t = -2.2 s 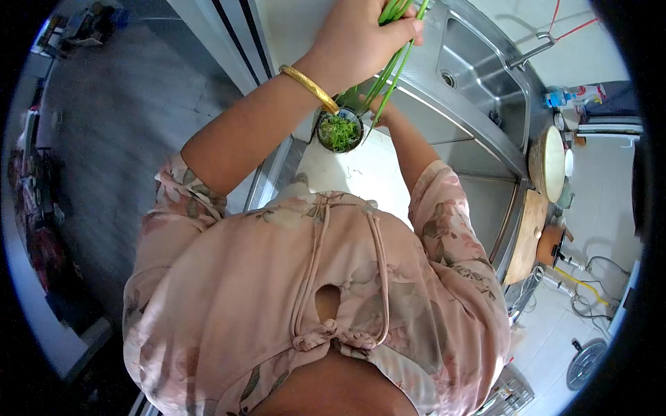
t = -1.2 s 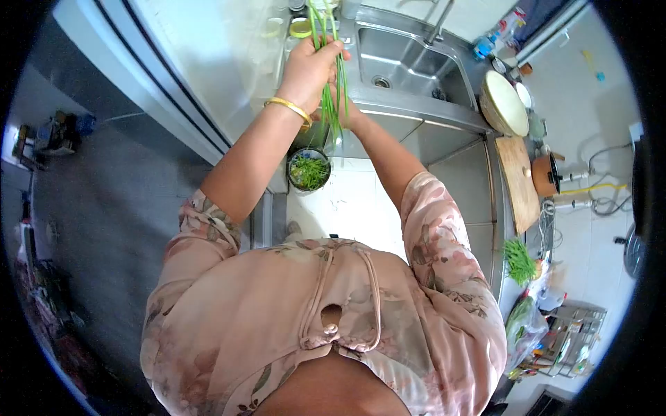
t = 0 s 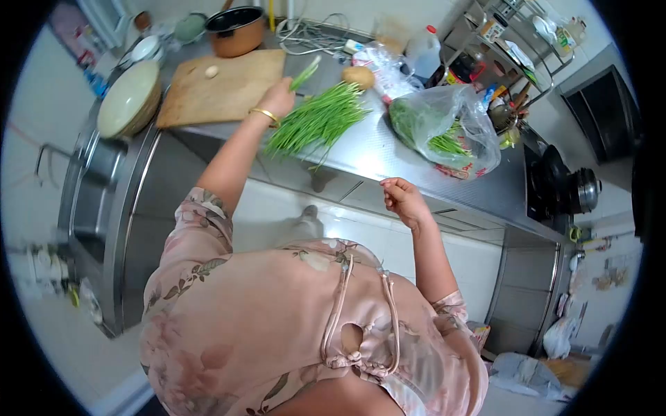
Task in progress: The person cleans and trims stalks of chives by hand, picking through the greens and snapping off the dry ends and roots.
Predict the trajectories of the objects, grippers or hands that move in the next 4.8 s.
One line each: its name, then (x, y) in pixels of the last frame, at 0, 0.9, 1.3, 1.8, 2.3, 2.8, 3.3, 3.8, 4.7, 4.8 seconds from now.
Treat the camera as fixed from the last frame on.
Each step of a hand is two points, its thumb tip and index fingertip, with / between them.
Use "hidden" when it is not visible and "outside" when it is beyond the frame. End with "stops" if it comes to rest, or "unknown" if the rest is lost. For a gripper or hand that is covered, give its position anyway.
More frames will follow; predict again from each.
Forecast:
small bunch of green chives: hidden hidden (442, 138) (490, 121) (495, 112) (496, 112) (492, 108) (486, 88) stops
left hand: (291, 92)/(292, 88) (547, 176)/(549, 170) (570, 189)/(572, 186) (511, 111)/(510, 104) (510, 108)/(507, 110) (510, 106)/(506, 112) (506, 91)/(505, 96) (492, 60)/(493, 65) (489, 60)/(488, 66) (485, 57)/(483, 62)
right hand: (386, 183)/(383, 186) (461, 144)/(459, 140) (459, 146)/(457, 141) (507, 128)/(507, 128) (531, 98)/(526, 92) (522, 92)/(514, 88) (523, 86)/(517, 80) (500, 99)/(503, 88) (529, 98)/(530, 95) (532, 105)/(530, 100)

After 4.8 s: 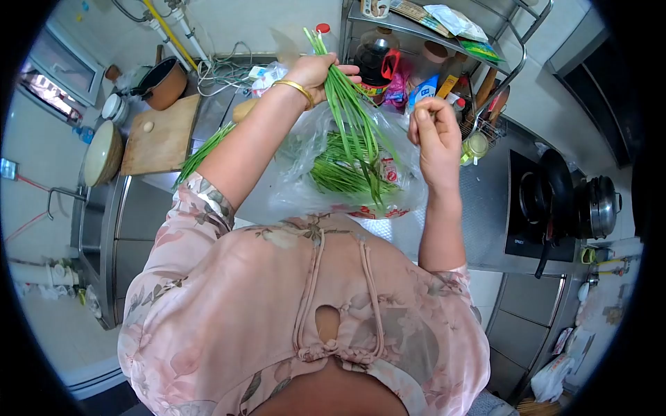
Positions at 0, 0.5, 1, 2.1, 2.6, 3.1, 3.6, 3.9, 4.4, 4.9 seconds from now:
small bunch of green chives: (347, 109) (343, 105) (335, 104) (338, 99) (333, 95) (331, 90) (333, 91) (339, 99) (335, 111) (342, 108)
torn chive leaf scraps: hidden hidden hidden hidden hidden hidden hidden (388, 73) (374, 84) hidden
left hand: (334, 53)/(340, 61) (330, 52)/(336, 59) (322, 56)/(327, 64) (328, 62)/(332, 68) (315, 57)/(319, 59) (318, 57)/(324, 63) (318, 60)/(324, 65) (315, 60)/(325, 65) (317, 56)/(323, 65) (321, 58)/(331, 67)
right hand: (418, 113)/(412, 105) (372, 142)/(370, 149) (404, 126)/(404, 126) (361, 104)/(361, 106) (352, 146)/(358, 132) (353, 122)/(355, 115) (339, 125)/(344, 121) (373, 109)/(374, 112) (386, 102)/(380, 104) (343, 104)/(339, 109)

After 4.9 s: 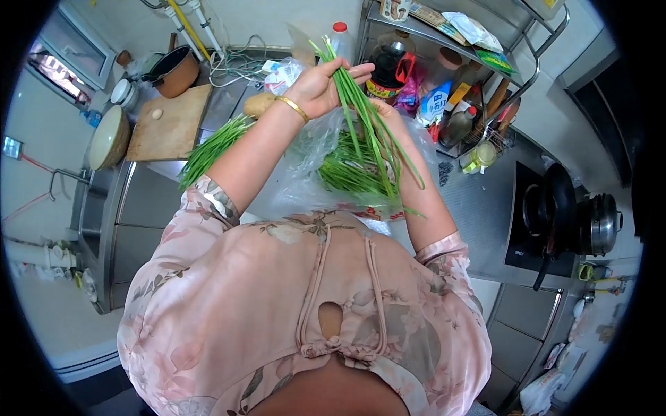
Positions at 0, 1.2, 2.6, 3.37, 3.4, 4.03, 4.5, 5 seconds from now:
small bunch of green chives: (358, 107) (345, 86) (317, 67) (219, 151) (220, 150) (213, 144) hidden hidden
small bunch of green chives: hidden hidden hidden hidden hidden (357, 161) (366, 154) (380, 135)
torn chive leaf scraps: hidden (444, 116) (392, 114) hidden hidden hidden (381, 136) (405, 117)
left hand: (340, 57)/(350, 66) (307, 53)/(317, 57) (272, 34)/(286, 35) (227, 134)/(223, 126) (228, 135)/(224, 126) (243, 128)/(237, 111) (367, 164)/(374, 140) (373, 159)/(377, 116)
right hand: (359, 103)/(354, 108) (438, 124)/(436, 116) (395, 129)/(401, 144) (386, 167)/(388, 163) (385, 164)/(388, 159) (374, 166)/(379, 165) (386, 157)/(387, 167) (415, 125)/(419, 137)

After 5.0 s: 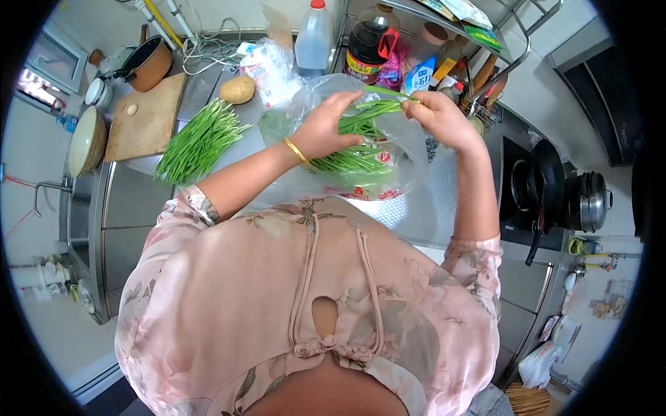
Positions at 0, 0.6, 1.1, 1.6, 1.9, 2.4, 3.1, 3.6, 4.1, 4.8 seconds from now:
small bunch of green chives: (366, 114) (360, 88) (332, 119) (307, 118) (304, 95) (335, 115) (317, 85) (301, 66) (309, 69) (301, 69)
torn chive leaf scraps: (393, 95) (444, 44) (408, 67) (443, 68) (429, 51) (453, 19) (530, 83) (427, 44) (293, 62) (397, 11)
left hand: (360, 140)/(362, 95) (370, 97)/(367, 88) (370, 94)/(368, 111) (344, 91)/(344, 93) (330, 47)/(343, 55) (379, 104)/(387, 98) (362, 54)/(360, 64) outside outside/(325, 4) (323, 11)/(338, 25)
right hand: (404, 104)/(408, 116) (436, 74)/(430, 83) (383, 103)/(376, 94) (433, 85)/(421, 87) (415, 68)/(400, 78) (446, 14)/(426, 16) (548, 68)/(542, 64) (413, 55)/(399, 59) (321, 79)/(325, 75) (386, 19)/(376, 27)

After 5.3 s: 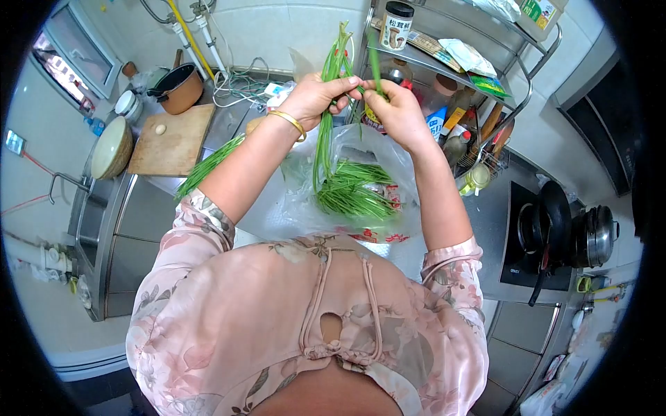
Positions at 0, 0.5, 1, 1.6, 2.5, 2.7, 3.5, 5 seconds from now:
torn chive leaf scraps: (376, 75) (411, 69) (358, 92) (384, 80) (375, 76) (400, 98) (362, 129) (388, 109)
left hand: (357, 80)/(358, 86) (335, 58)/(342, 65) (330, 54)/(341, 60) (339, 68)/(345, 76) (350, 65)/(342, 82) (325, 53)/(325, 69) (328, 57)/(334, 70) (345, 89)/(342, 94)
right hand: (368, 95)/(364, 87) (398, 80)/(392, 81) (357, 119)/(349, 118) (365, 101)/(367, 104) (378, 95)/(375, 95) (387, 115)/(376, 115) (351, 133)/(355, 132) (381, 105)/(379, 110)

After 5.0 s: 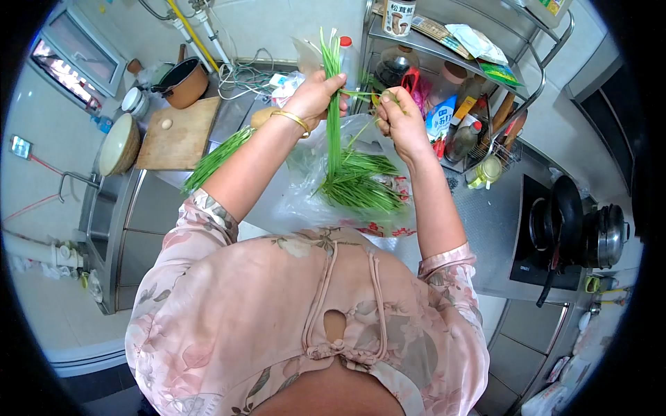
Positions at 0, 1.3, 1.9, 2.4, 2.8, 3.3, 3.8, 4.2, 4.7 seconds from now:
small bunch of green chives: (334, 109) (340, 115) (326, 98) (327, 97) (329, 99) (319, 103) (319, 95) (322, 95) (315, 104)
torn chive leaf scraps: (391, 99) (370, 101) (405, 107) (414, 93) (373, 101) (380, 98) (402, 98) (366, 106) (374, 100)
left hand: (345, 78)/(343, 83) (364, 91)/(360, 99) (316, 49)/(325, 62) (314, 51)/(323, 63) (310, 49)/(323, 58) (314, 58)/(326, 63) (295, 48)/(308, 50) (299, 46)/(310, 48) (298, 51)/(310, 57)
right hand: (383, 94)/(381, 100) (362, 117)/(365, 121) (386, 117)/(384, 120) (386, 104)/(379, 106) (350, 129)/(351, 131) (365, 115)/(365, 118) (380, 121)/(374, 120) (358, 125)/(355, 132) (369, 121)/(369, 122)

